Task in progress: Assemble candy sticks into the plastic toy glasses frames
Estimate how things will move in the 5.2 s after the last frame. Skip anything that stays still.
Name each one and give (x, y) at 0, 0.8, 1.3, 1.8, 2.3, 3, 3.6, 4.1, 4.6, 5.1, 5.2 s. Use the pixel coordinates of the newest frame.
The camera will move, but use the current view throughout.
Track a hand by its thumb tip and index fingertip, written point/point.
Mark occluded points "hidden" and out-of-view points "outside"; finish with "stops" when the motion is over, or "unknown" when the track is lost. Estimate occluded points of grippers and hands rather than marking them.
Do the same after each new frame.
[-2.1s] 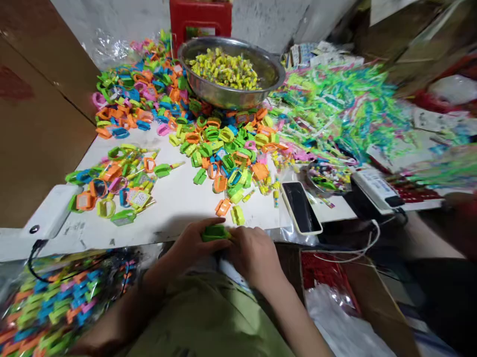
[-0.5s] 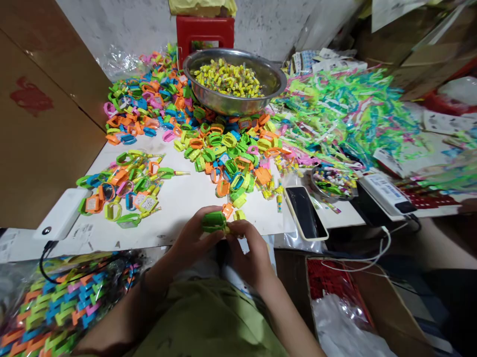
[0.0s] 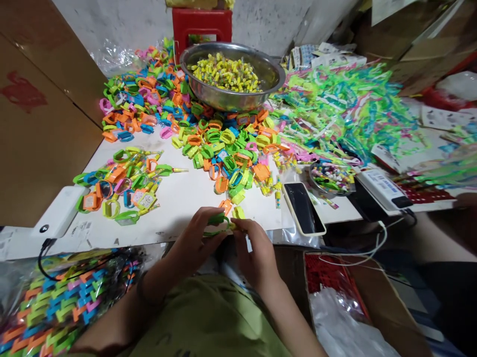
green plastic glasses frame: (217, 221) (141, 184) (140, 191) stops
orange plastic glasses frame: (226, 206) (226, 206) (224, 206) (224, 220) (222, 223) (182, 203) (124, 172) stops
yellow candy stick: hidden hidden (255, 212) (245, 223) (241, 225) (204, 205) hidden hidden hidden hidden hidden
left hand: (223, 232)/(223, 212) (152, 186)/(141, 173) (228, 211)/(225, 213) (229, 231)/(230, 212) (228, 232)/(228, 212) (189, 205)/(187, 197) (191, 176)/(183, 164) (202, 143)/(191, 137) (210, 147)/(207, 146) (207, 158)/(202, 158) (206, 162)/(201, 161)
right hand: (238, 231)/(230, 223) (265, 208)/(270, 198) (256, 215)/(255, 211) (249, 227)/(243, 221) (246, 231)/(241, 227) (237, 219)/(245, 202) (250, 183)/(262, 167) (251, 187)/(268, 172) (259, 194)/(263, 178) (222, 201)/(225, 182) (226, 199)/(230, 183)

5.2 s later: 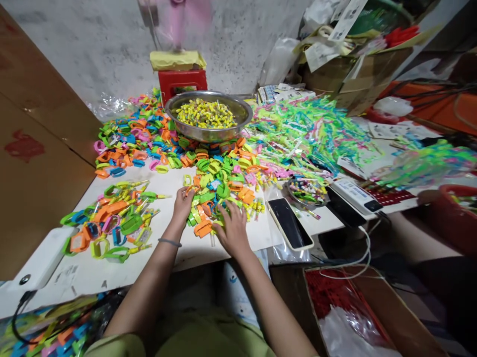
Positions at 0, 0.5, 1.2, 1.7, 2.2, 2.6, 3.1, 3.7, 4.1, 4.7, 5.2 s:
orange plastic glasses frame: (203, 228) (203, 228) (203, 228) (203, 228) (203, 228) (205, 241) (201, 243) (204, 250) (201, 254) (199, 265) (119, 214)
yellow candy stick: hidden hidden hidden hidden hidden (246, 222) (240, 233) (228, 253) (223, 252) hidden hidden
thin pale candy stick: (212, 239) (180, 256) (124, 286) hidden hidden hidden hidden hidden hidden hidden hidden
left hand: (193, 189)/(190, 188) (190, 199)/(186, 194) (110, 272)/(131, 272) unknown
right hand: (215, 223)/(217, 207) (220, 247)/(215, 244) (182, 282)/(176, 273) (192, 282)/(185, 282) (252, 228)/(250, 219) (249, 237)/(243, 229) (246, 230)/(241, 224) (228, 254)/(223, 248) (228, 257)/(224, 255) (219, 269)/(220, 269) (250, 228)/(256, 227)

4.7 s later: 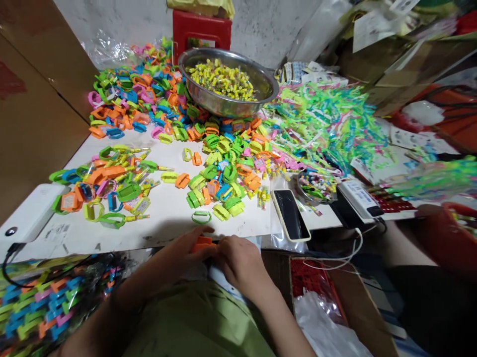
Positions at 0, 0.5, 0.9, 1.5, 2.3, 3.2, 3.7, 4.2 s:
orange plastic glasses frame: (203, 244) (117, 178) (117, 178) (117, 178) (117, 178) hidden hidden hidden
green plastic glasses frame: (201, 217) (201, 217) (201, 223) (206, 234) (205, 237) (124, 184) (124, 184) hidden
green plastic glasses frame: (194, 199) (194, 199) (194, 199) (194, 199) (194, 199) (194, 199) (196, 214) (197, 226)
yellow candy stick: hidden hidden (258, 215) (229, 235) (222, 238) hidden hidden hidden
yellow candy stick: hidden hidden (249, 212) (249, 212) (249, 212) (254, 211) (209, 221) (210, 225)
left hand: (213, 244)/(212, 229) (178, 206)/(173, 190) (208, 227)/(207, 218) (215, 239)/(211, 226) (215, 243)/(213, 225) (189, 200)/(187, 188) (202, 224)/(195, 203) (206, 234)/(208, 217)
right hand: (219, 249)/(220, 248) (252, 213)/(258, 213) (255, 217)/(258, 211) (231, 237)/(225, 230) (224, 244)/(222, 239) (252, 215)/(253, 212) (213, 228)/(209, 224) (218, 227)/(215, 222)

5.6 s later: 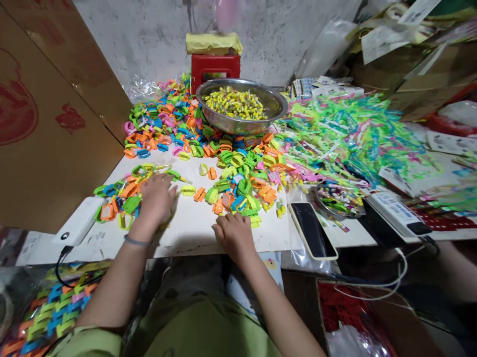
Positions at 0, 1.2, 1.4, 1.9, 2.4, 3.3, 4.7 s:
yellow plastic glasses frame: hidden (221, 230) (222, 231) (220, 244) (136, 181) hidden hidden
orange plastic glasses frame: (200, 194) (200, 194) (200, 194) (200, 194) (200, 194) (207, 215) (218, 251)
yellow candy stick: hidden hidden hidden hidden hidden (242, 241) (231, 253)
left hand: (175, 184)/(173, 176) (226, 239)/(225, 220) (226, 241)/(226, 222) (222, 244)/(224, 244) (146, 186)/(142, 187) (210, 217)/(210, 207) (231, 257)/(229, 251)
right hand: (217, 223)/(220, 224) (240, 242)/(236, 236) (240, 243)/(234, 238) (229, 250)/(229, 252) (273, 217)/(273, 212) (248, 242)/(243, 238) (230, 259)/(231, 263)

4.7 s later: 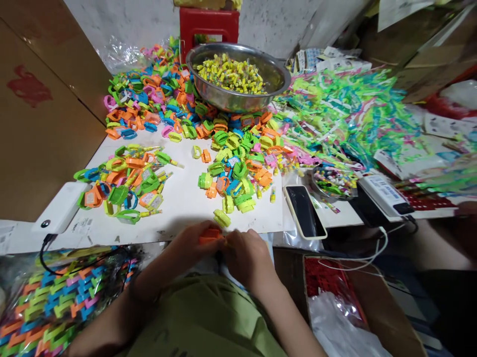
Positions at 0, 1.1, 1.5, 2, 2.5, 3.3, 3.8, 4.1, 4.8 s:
orange plastic glasses frame: (211, 236) (136, 162) (136, 162) (136, 162) (136, 162) hidden hidden hidden hidden
yellow plastic glasses frame: (222, 218) (224, 222) (220, 225) (221, 232) (218, 239) hidden hidden hidden hidden
green plastic glasses frame: (203, 181) (203, 181) (203, 181) (203, 181) (203, 181) (203, 181) (194, 187) (199, 209) (210, 232)
yellow plastic glasses frame: hidden hidden hidden hidden hidden (208, 180) (200, 186) stops
yellow candy stick: hidden hidden hidden hidden hidden (263, 206) (249, 221) (218, 222) hidden
left hand: (225, 241)/(223, 235) (229, 224)/(225, 214) (229, 233)/(228, 216) (231, 242)/(232, 221) (229, 237)/(229, 238) (193, 177)/(190, 164) (201, 192)/(195, 174) (200, 205)/(196, 192) (222, 230)/(215, 216)
right hand: (224, 242)/(225, 246) (236, 240)/(236, 237) (245, 236)/(236, 220) (242, 236)/(237, 232) (231, 247)/(231, 249) (262, 209)/(260, 204) (251, 223)/(247, 217) (219, 226)/(214, 216) (221, 231)/(211, 221)

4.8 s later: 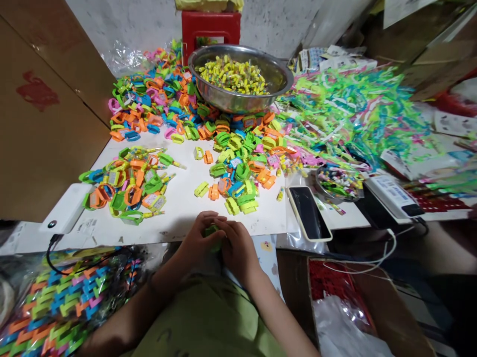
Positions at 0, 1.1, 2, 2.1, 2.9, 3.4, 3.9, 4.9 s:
green plastic glasses frame: (212, 234) (212, 228) (213, 233) (213, 234) (128, 169) (124, 181) stops
yellow plastic glasses frame: (201, 189) (201, 189) (201, 189) (201, 189) (201, 189) (207, 190) (214, 213) (224, 227)
yellow candy stick: (280, 195) (280, 195) (280, 195) (280, 195) (274, 202) (272, 205) (257, 216) (240, 231)
left hand: (224, 231)/(217, 217) (227, 240)/(219, 217) (231, 249)/(219, 230) (231, 249)/(219, 230) (148, 175)/(130, 158) (211, 194)/(206, 197) (215, 217)/(215, 201) (232, 240)/(231, 218)
right hand: (223, 233)/(213, 223) (241, 232)/(240, 223) (232, 241)/(230, 239) (233, 242)/(230, 238) (277, 205)/(275, 193) (276, 212)/(271, 199) (257, 220)/(255, 215) (245, 234)/(243, 230)

